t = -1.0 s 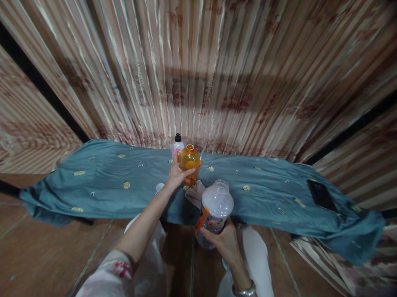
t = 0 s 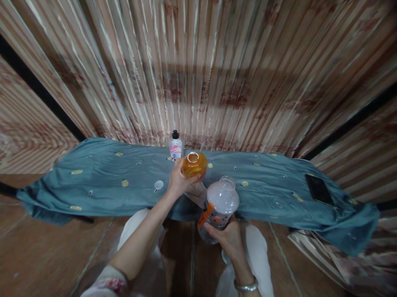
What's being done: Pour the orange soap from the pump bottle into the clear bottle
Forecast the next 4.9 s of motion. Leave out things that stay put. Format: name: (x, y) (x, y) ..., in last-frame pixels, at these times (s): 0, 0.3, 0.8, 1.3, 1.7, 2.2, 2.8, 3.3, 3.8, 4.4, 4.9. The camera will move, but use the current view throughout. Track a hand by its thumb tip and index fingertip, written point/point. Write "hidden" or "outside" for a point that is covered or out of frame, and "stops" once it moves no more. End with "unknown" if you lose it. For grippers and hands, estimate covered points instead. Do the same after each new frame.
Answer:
orange soap bottle: (193, 169) (199, 178) (203, 184) (202, 183) (203, 183) (203, 179) stops
large clear plastic bottle: (219, 209) (225, 212) (227, 214) (228, 214) (231, 211) (235, 200) (243, 195) (246, 199) (249, 200) (251, 198) (254, 197)
left hand: (199, 175)/(189, 158) (204, 185)/(197, 167) (208, 189)/(201, 171) (207, 188)/(201, 170) (204, 194)/(201, 167) (206, 191)/(202, 167) (209, 187)/(208, 164) (210, 189)/(205, 166) (213, 188)/(209, 167) stops
right hand: (205, 224)/(214, 209) (212, 227)/(222, 213) (214, 230)/(225, 216) (217, 229)/(231, 216) (219, 226)/(234, 213) (229, 217)/(242, 198) (240, 210)/(251, 190) (246, 213)/(255, 191) (245, 218)/(256, 197) (244, 214)/(260, 196) (252, 212)/(264, 190)

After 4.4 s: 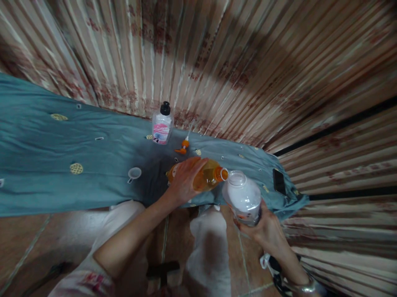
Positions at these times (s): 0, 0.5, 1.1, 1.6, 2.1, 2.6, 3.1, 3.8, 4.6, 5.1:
large clear plastic bottle: (243, 199) (247, 199) (250, 200) (250, 200) (252, 200) (255, 201) stops
right hand: (236, 216)/(250, 196) (244, 215)/(256, 192) (250, 218)/(260, 194) (251, 216)/(260, 193) (255, 216)/(263, 193) (258, 217)/(265, 195) stops

